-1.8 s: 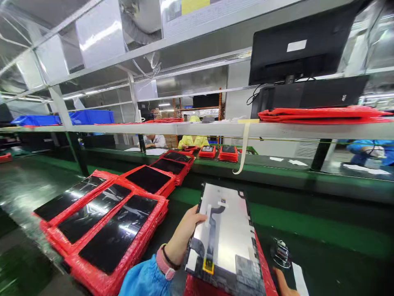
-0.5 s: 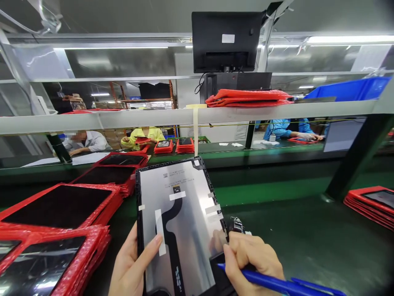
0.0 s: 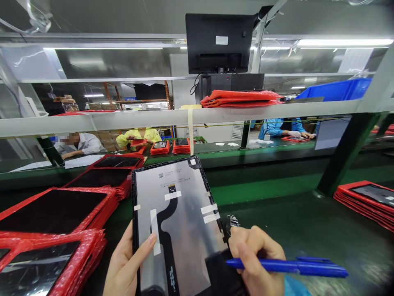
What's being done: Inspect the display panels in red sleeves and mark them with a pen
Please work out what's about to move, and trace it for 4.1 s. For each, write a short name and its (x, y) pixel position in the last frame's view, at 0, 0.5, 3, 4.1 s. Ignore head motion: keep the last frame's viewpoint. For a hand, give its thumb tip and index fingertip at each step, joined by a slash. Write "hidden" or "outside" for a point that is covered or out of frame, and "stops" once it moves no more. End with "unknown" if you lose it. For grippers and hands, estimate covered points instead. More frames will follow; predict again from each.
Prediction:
display panel with black screen and silver back: (180, 229) (176, 229) (203, 215) (150, 232)
blue pen: (286, 266) (278, 257) (277, 259) (280, 277)
left hand: (156, 225)/(145, 207) (150, 226)/(134, 205) (155, 222)/(152, 223) unknown
right hand: (238, 239)/(250, 268) (224, 215)/(212, 215) (250, 250)/(229, 231) (217, 268)/(211, 263)

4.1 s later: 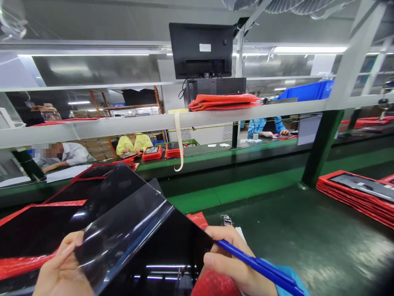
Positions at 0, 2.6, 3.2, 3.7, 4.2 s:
display panel with black screen and silver back: (135, 238) (186, 245) (192, 239) (194, 236) (196, 232)
blue pen: (259, 265) (257, 236) (243, 221) (246, 217) (249, 214)
right hand: (202, 265)/(198, 262) (228, 241)/(241, 239) (221, 223)/(235, 218) unknown

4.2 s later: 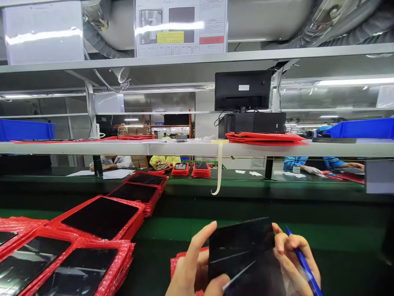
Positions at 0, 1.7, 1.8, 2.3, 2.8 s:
display panel with black screen and silver back: (245, 261) outside outside outside outside
blue pen: (304, 261) (286, 266) (288, 267) (274, 272) outside
left hand: (224, 273)/(216, 224) (207, 258)/(187, 228) (194, 258)/(178, 235) (187, 288)/(177, 263) unknown
right hand: (278, 246)/(289, 249) (260, 237)/(262, 226) (263, 236)/(263, 229) (259, 253)/(257, 251) (261, 281)/(254, 277)

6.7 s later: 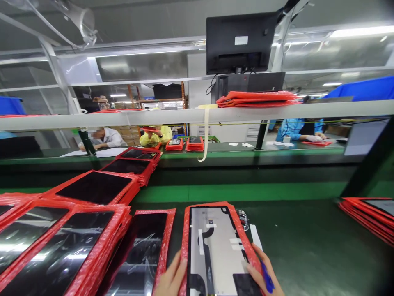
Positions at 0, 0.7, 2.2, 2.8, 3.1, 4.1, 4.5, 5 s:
display panel with black screen and silver back: (219, 251) (220, 253) (199, 218) (196, 214) (200, 215) (196, 214) (198, 214) (200, 216)
blue pen: (267, 275) (267, 292) (284, 243) (209, 249) (207, 253) (281, 248) (274, 246) (279, 247)
red bubble-wrap sleeves: (219, 249) (256, 250) stops
right hand: (248, 257)/(250, 244) (247, 267)/(247, 259) (233, 219)/(250, 242) (207, 252)/(211, 269) (204, 252)/(207, 269) (234, 233)/(231, 229) (231, 241)/(231, 233) (235, 223)/(239, 226)

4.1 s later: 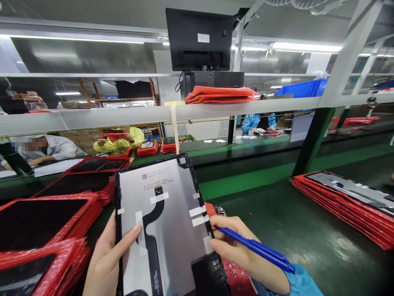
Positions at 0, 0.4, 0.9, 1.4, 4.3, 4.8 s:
display panel with black screen and silver back: (167, 230) (169, 230) (172, 232) (174, 232) (153, 229) (151, 232)
blue pen: (255, 248) (249, 246) (254, 247) (265, 239) (258, 271) (272, 272)
left hand: (143, 213)/(129, 195) (145, 216)/(131, 197) (154, 218)/(137, 197) (153, 219)/(140, 199) unknown
right hand: (210, 245)/(206, 240) (208, 253)/(207, 244) (210, 230)/(214, 233) (214, 222)/(212, 221) (206, 270)/(200, 254) (223, 254)/(203, 252)

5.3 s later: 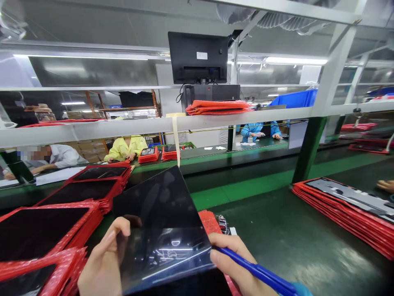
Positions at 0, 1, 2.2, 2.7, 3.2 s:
display panel with black screen and silver back: (163, 238) (171, 238) (209, 246) (210, 238) (201, 238)
blue pen: (259, 272) (236, 248) (290, 235) (271, 223) (256, 226)
right hand: (211, 250)/(204, 243) (210, 280)/(205, 244) (254, 244)/(271, 248) (245, 229)/(262, 223) (231, 209)/(238, 210)

